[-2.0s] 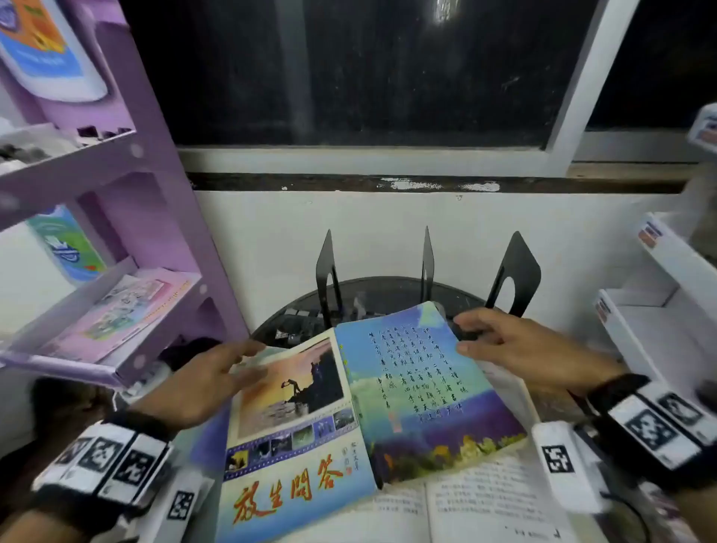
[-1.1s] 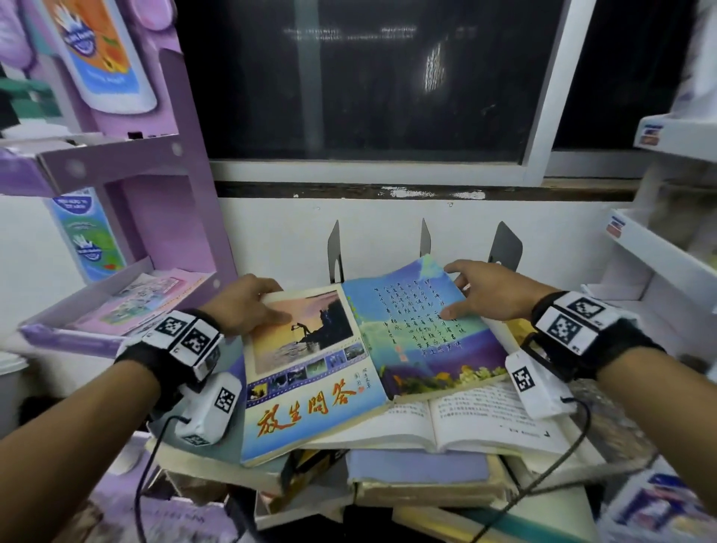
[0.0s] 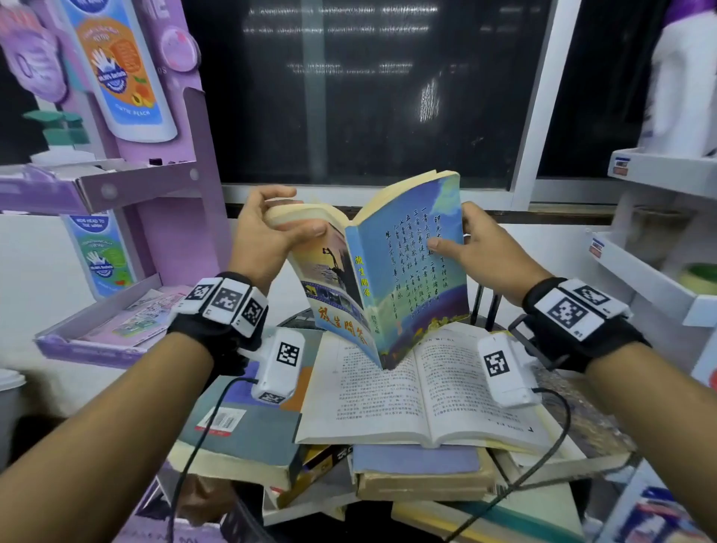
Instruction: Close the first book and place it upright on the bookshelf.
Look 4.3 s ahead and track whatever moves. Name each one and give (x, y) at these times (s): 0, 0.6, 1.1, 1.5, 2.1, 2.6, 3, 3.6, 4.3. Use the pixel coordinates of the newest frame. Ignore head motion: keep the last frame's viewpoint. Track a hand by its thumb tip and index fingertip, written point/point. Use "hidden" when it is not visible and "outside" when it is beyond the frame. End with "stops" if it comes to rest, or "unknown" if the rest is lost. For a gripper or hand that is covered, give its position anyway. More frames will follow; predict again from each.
blue paperback with sunset cover: (370, 274) (392, 265) (362, 276) (347, 280) (355, 273) (373, 236) (377, 242) (352, 259) (329, 258)
left hand: (327, 229)/(293, 196) (392, 224)/(377, 174) (359, 219)/(341, 188) (347, 225)/(325, 203) (351, 217)/(331, 192) (317, 212)/(322, 213) (339, 241)/(341, 245) (337, 248)/(344, 243) (328, 261)/(336, 248)
right hand: (425, 234)/(433, 219) (402, 232)/(407, 208) (397, 208)/(372, 221) (359, 246)/(369, 215) (369, 239)/(361, 202) (393, 207)/(386, 187) (385, 207)/(385, 202) (361, 240)/(362, 229) (326, 252)/(334, 249)

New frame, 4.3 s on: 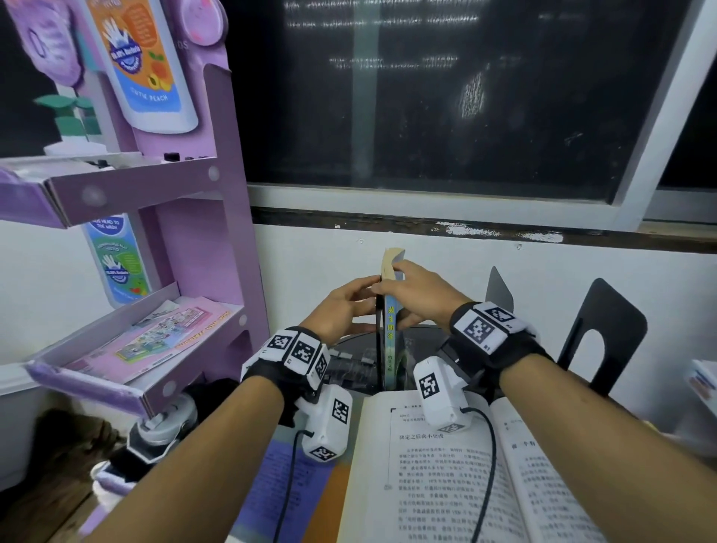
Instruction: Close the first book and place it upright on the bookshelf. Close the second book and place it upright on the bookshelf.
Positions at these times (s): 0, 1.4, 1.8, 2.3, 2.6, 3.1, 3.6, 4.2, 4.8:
blue paperback with sunset cover: (390, 321) (461, 360) (461, 360) (461, 360) (461, 360) hidden hidden hidden hidden
pale yellow paperback: (493, 472) (493, 472) (493, 472) (493, 485) (497, 460) (498, 374) (491, 390) (465, 379) (444, 376)
left hand: (375, 296)/(385, 278) (390, 373)/(388, 377) (430, 413)/(403, 411) (436, 400)/(429, 383) (434, 372)/(434, 345) (448, 307)/(427, 248) (414, 330)/(377, 280) (469, 260)/(478, 271) (432, 273)/(428, 278)
right hand: (372, 286)/(383, 279) (473, 368)/(474, 349) (546, 439)/(561, 421) (543, 432)/(550, 400) (557, 408)/(568, 381) (584, 310)/(596, 298) (675, 331)/(661, 304) (540, 278)/(541, 273) (492, 321)/(504, 282)

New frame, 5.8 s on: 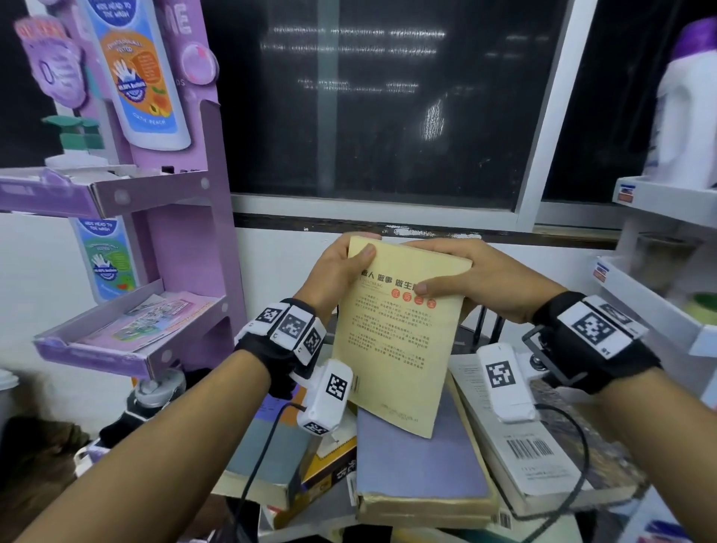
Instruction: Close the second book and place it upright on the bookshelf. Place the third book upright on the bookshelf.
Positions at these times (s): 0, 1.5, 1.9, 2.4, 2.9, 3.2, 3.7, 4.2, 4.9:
blue paperback with sunset cover: hidden (344, 282) (338, 283) (336, 286) (336, 286) (335, 283) (328, 288) stops
pale yellow paperback: (398, 334) (371, 279) (355, 287) (346, 284) (343, 283) (344, 280) (338, 286) stops
left hand: (371, 246)/(378, 240) (342, 263)/(347, 253) (343, 261)/(347, 253) (343, 259)/(346, 252) (345, 259)/(345, 252) (344, 259)/(344, 253) (332, 271)/(326, 265) (283, 313)/(275, 308) (266, 374)/(252, 381)
right hand: (416, 287)/(400, 251) (379, 254)/(386, 238) (358, 270)/(367, 253) (345, 287)/(352, 261) (339, 288)/(353, 261) (339, 287)/(351, 260) (335, 293)/(355, 279) (306, 342)/(341, 329) (312, 372)/(342, 363)

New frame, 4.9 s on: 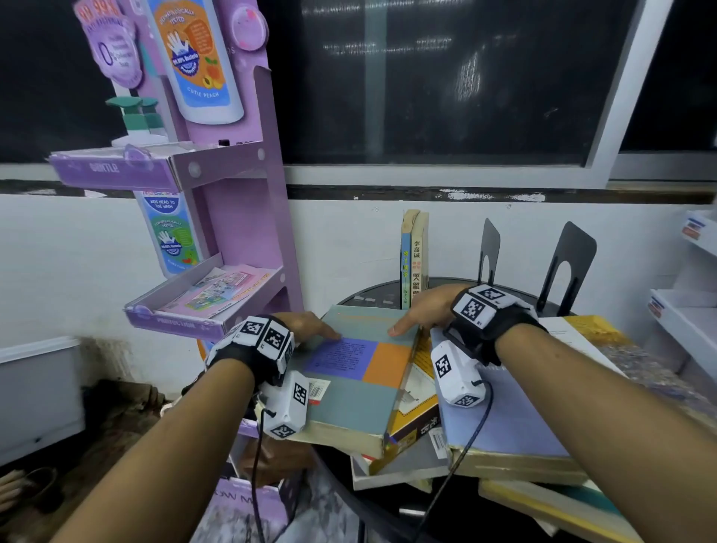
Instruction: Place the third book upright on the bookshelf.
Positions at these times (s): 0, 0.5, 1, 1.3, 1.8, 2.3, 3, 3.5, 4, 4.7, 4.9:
gray-green book with purple and orange blocks: (345, 372) (348, 370) (342, 339) (352, 304) (355, 300) (345, 307) (361, 307) (396, 298) (477, 229) (500, 245) (490, 245)
left hand: (339, 337)/(325, 344) (335, 339)/(331, 341) (333, 317)/(322, 307) (330, 281)/(309, 254) (331, 272)/(310, 241) (292, 233)/(312, 239) (311, 215)/(335, 222) (349, 192)/(381, 203) (374, 182)/(386, 193) (420, 227)/(410, 221) (427, 226)/(416, 221)
right hand: (386, 335)/(411, 327) (392, 340)/(415, 330) (385, 309)/(404, 275) (393, 272)/(409, 228) (383, 242)/(415, 205) (363, 269)/(358, 236) (361, 268)/(364, 217) (404, 238)/(406, 201) (499, 148)/(507, 123) (511, 172)/(526, 154) (493, 185)/(513, 168)

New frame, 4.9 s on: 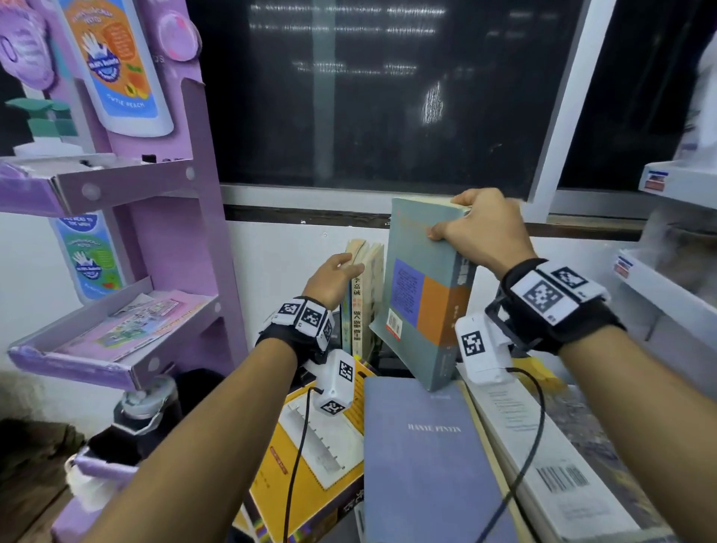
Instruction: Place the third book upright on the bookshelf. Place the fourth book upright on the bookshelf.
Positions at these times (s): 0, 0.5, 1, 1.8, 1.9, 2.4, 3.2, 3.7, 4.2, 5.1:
gray-green book with purple and orange blocks: (426, 289) (388, 271) (367, 271) (358, 279) (357, 278) (361, 282) (362, 288) (383, 323) stops
left hand: (364, 263)/(356, 255) (358, 266)/(356, 258) (357, 264)/(355, 259) (354, 262)/(351, 254) (353, 263)/(349, 252) (360, 281)/(348, 251) (363, 283)/(349, 252) (353, 309)/(325, 281) (388, 370)/(368, 381) (397, 413)/(385, 398)
right hand: (428, 225)/(449, 208) (401, 229)/(413, 218) (382, 244)/(389, 237) (362, 241)/(376, 241) (363, 244)/(370, 245) (364, 297)/(379, 242) (364, 294)/(381, 242) (380, 326)/(386, 294) (413, 414)/(411, 369) (437, 452)/(419, 378)

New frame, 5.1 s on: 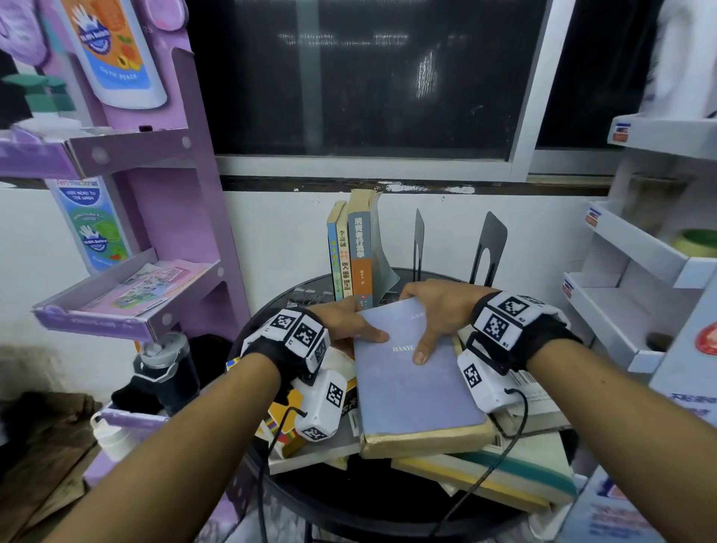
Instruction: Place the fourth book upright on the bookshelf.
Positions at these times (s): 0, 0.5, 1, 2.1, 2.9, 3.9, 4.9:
thick lavender dictionary: (417, 375) (416, 358) (394, 303) (379, 295) (343, 299) (367, 301) (373, 300)
left hand: (383, 339)/(372, 328) (383, 325)/(378, 310) (377, 275)/(370, 236) (376, 256)/(351, 231) (330, 228)/(331, 230) (362, 225)/(361, 234) (368, 231)/(360, 226)
right hand: (416, 364)/(402, 311) (414, 346)/(394, 291) (403, 295)/(390, 231) (394, 286)/(401, 224) (355, 276)/(383, 228) (346, 286)/(350, 235) (349, 273)/(374, 243)

